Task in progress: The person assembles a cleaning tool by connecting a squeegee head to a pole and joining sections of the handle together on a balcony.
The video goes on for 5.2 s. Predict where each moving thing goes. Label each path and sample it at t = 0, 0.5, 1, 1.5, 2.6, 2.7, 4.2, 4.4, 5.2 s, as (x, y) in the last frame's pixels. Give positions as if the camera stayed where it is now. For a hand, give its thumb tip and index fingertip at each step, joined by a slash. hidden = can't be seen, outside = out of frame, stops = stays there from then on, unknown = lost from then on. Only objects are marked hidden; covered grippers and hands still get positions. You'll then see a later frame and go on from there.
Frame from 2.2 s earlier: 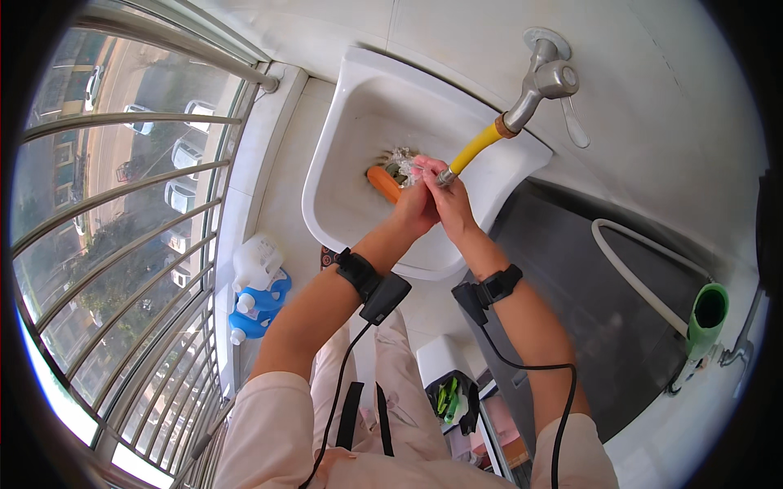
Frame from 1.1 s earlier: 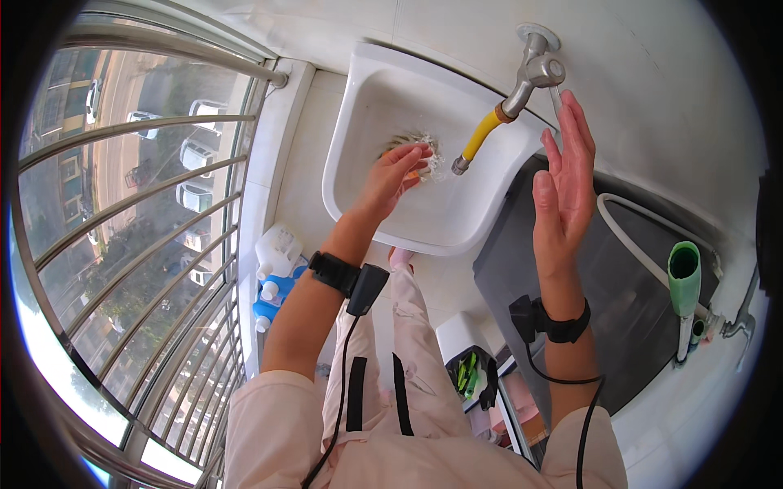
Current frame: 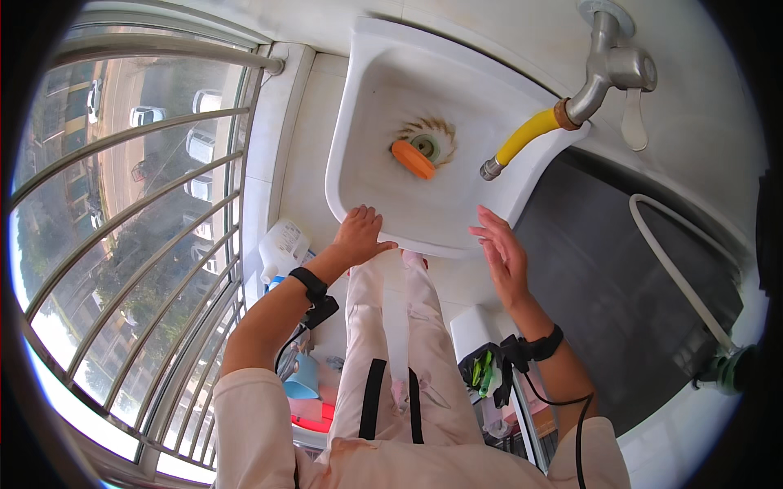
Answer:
faucet lever handle: (634, 123) (634, 123) (634, 123) (634, 123) (634, 123) (634, 123) (619, 107) (624, 106) (627, 117)
left hand: (393, 245)/(378, 217) (375, 223)/(353, 202) (472, 160)/(485, 156) (378, 204)/(372, 170) (355, 165)/(364, 140) (354, 181)/(359, 157) (453, 147)/(469, 134) (459, 138)/(465, 128) (446, 187)/(435, 173)
right hand: (485, 244)/(482, 219) (470, 214)/(466, 201) (518, 191)/(519, 173) (503, 211)/(503, 192) (477, 269)/(475, 255) (476, 270)/(474, 255) (640, 137)/(650, 73) (638, 135)/(647, 77) (565, 191)/(608, 127)

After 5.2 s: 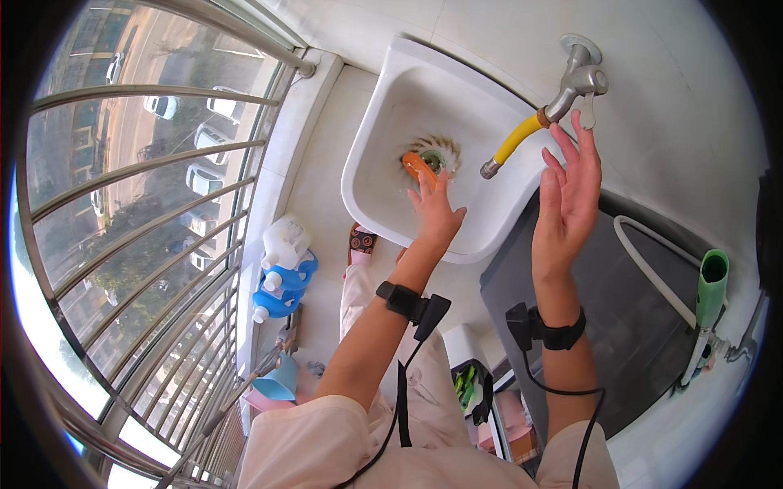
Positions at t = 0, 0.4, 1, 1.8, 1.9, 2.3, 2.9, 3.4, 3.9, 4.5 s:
left hand: (453, 192)/(445, 178) (402, 176)/(390, 140) (386, 165)/(371, 129) (403, 195)/(400, 184) (415, 181)/(406, 190) (407, 196)/(412, 170) (428, 221)/(451, 190) (460, 249)/(476, 227) (475, 397)/(487, 389) (467, 414)/(476, 408)
right hand: (550, 170)/(582, 127) (490, 244)/(504, 211) (456, 268)/(464, 238) (451, 248)/(465, 219) (437, 240)/(451, 208) (460, 244)/(491, 219) (492, 348)/(542, 319) (493, 392)/(517, 375) (441, 436)/(445, 431) (379, 452)/(380, 449)

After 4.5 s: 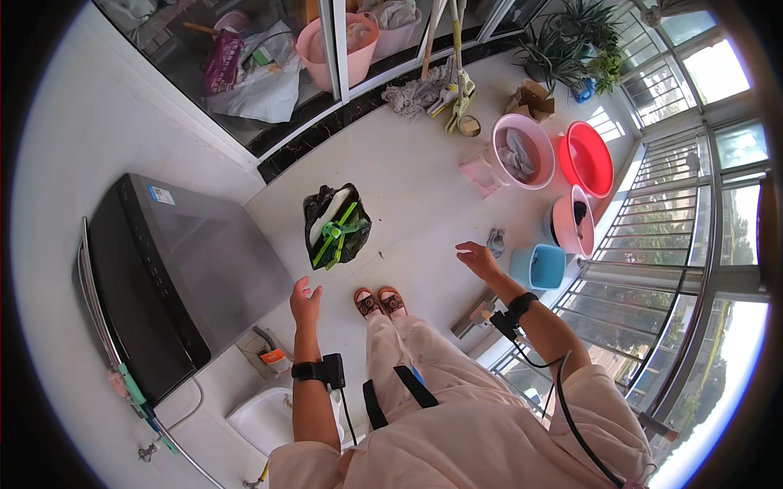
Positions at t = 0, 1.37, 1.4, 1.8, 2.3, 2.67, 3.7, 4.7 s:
crumpled gray cloth: (495, 241) (495, 241) (495, 241) (495, 241) (495, 241) (493, 237) (405, 235) (289, 356)
left hand: (318, 285)/(308, 279) (437, 258)/(432, 251) (446, 258)/(441, 251) (492, 264)/(491, 256) (480, 256)/(484, 248) (481, 245)/(481, 236) (389, 248)/(383, 247) (298, 362)/(300, 359)
right hand: (456, 253)/(455, 245) (539, 349)/(540, 345) (538, 347)/(539, 343) (533, 328)/(534, 323) (515, 315)/(515, 311) (510, 313)/(510, 309) (495, 279)/(490, 276) (315, 353)/(297, 346)

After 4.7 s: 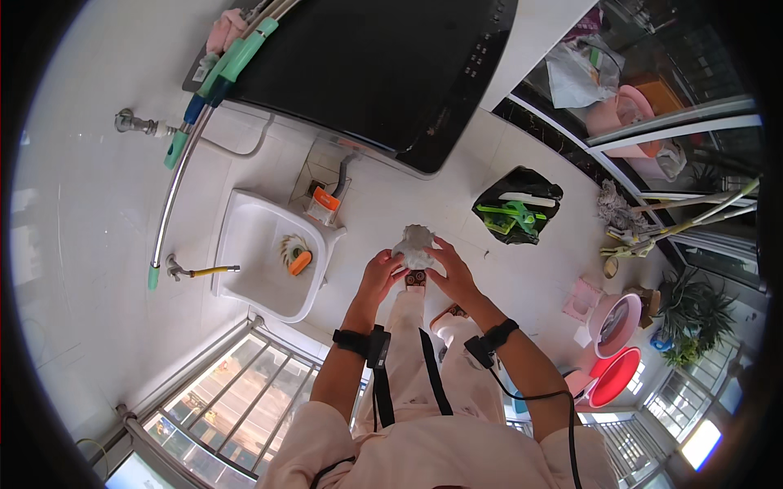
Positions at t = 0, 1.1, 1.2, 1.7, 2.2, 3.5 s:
crumpled gray cloth: (416, 247) (274, 286) (277, 290) (326, 310) (336, 298) (364, 329)
white plastic jug: hidden (357, 356) (357, 356) (357, 356) (357, 356) (321, 350)
left hand: (400, 255)/(401, 254) (269, 308)/(271, 297) (276, 313)/(278, 302) (326, 332)/(327, 324) (369, 366)/(360, 373) (337, 364)/(331, 365)
right hand: (429, 270)/(427, 248) (358, 267)/(344, 254) (353, 275)/(339, 263) (326, 307)/(326, 303) (332, 301)/(330, 294) (364, 340)/(343, 329)

